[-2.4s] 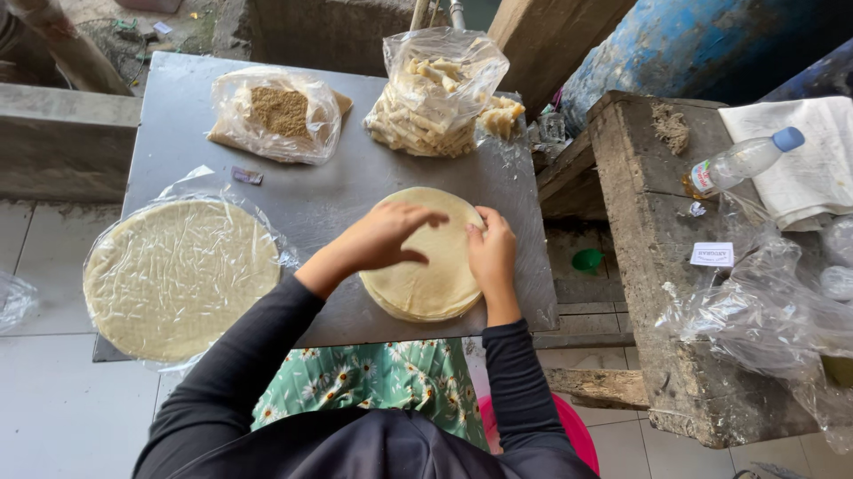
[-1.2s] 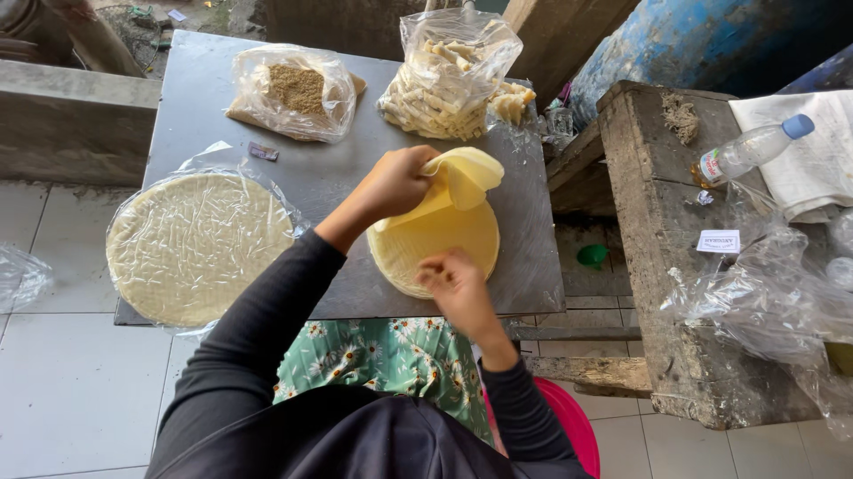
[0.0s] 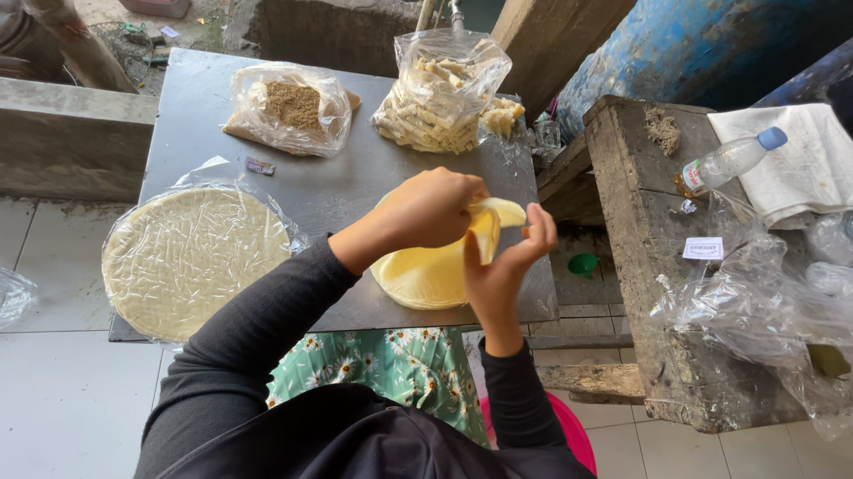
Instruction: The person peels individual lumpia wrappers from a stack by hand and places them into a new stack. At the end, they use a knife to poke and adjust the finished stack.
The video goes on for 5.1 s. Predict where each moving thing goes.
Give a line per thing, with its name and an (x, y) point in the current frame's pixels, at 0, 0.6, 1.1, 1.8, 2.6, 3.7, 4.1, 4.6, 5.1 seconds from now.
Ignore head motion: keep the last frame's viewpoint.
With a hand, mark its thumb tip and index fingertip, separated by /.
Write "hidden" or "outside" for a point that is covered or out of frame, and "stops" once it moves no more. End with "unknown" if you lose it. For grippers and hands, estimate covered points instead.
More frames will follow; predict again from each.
bunch of round lumpia wrappers: (467, 229) (456, 191) (431, 233) (431, 233) stops
kitchen knife: hidden hidden hidden hidden hidden (711, 271) (793, 264) (531, 273) (410, 254)
crumpled clear plastic bag: (746, 309) (746, 309) (746, 309) (746, 309) (746, 309) (757, 270) (759, 284) stops
left hand: (462, 217)/(480, 202) (456, 171)/(467, 152) (398, 279)/(416, 269) (393, 284)/(412, 269) (387, 267)/(394, 254) (395, 263)/(397, 251) (389, 275)/(390, 258) (380, 251)/(362, 225) (370, 265)/(362, 237)
right hand: (466, 231)/(532, 206) (511, 188)/(509, 184) (474, 274)/(458, 268) (481, 291)/(459, 272) (774, 296)/(831, 288) (704, 272)/(728, 269) (758, 283)/(769, 279) (501, 315)/(511, 303) (409, 298)/(416, 281)

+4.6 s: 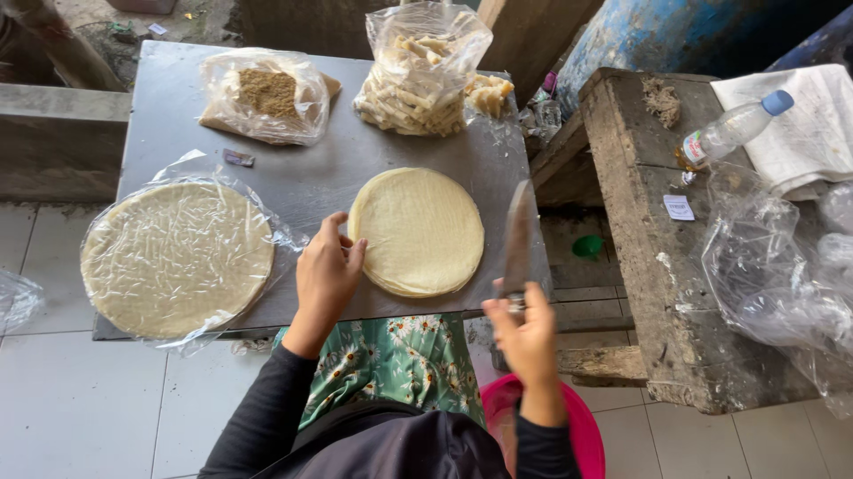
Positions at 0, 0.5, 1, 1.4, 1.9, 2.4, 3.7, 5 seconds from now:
kitchen knife: (516, 258) (392, 244) (405, 236) (425, 234) (489, 179) (484, 169) (459, 195) (416, 213)
left hand: (363, 242)/(343, 217) (353, 257)/(343, 229) (364, 261)/(344, 232) (368, 259)/(343, 224) (379, 200)/(375, 169) (369, 192)/(373, 164) (398, 177)/(399, 127) (367, 234)/(444, 203)
right hand: (487, 302)/(497, 290) (394, 288)/(400, 270) (397, 285)/(404, 271) (420, 277)/(433, 259) (474, 221)/(490, 212) (468, 213)/(481, 205) (464, 231)/(474, 196) (414, 249)/(423, 213)

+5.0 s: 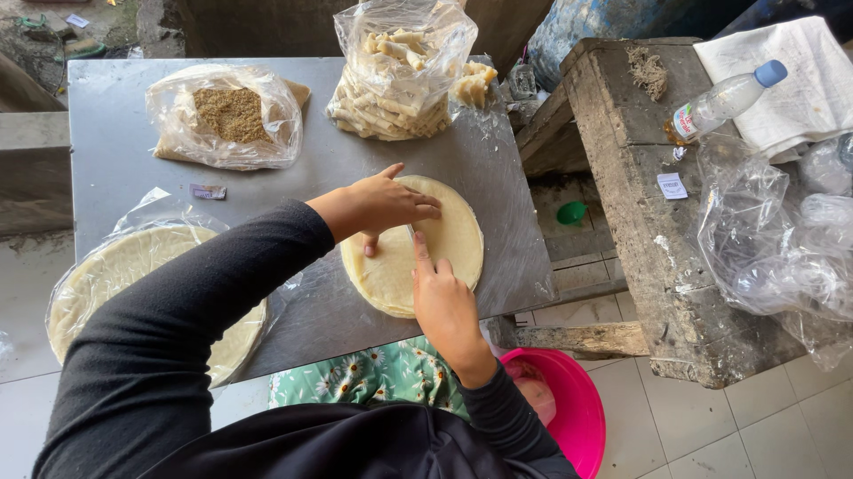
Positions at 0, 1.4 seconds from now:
left hand: (359, 257)/(440, 214) (363, 250)/(454, 199)

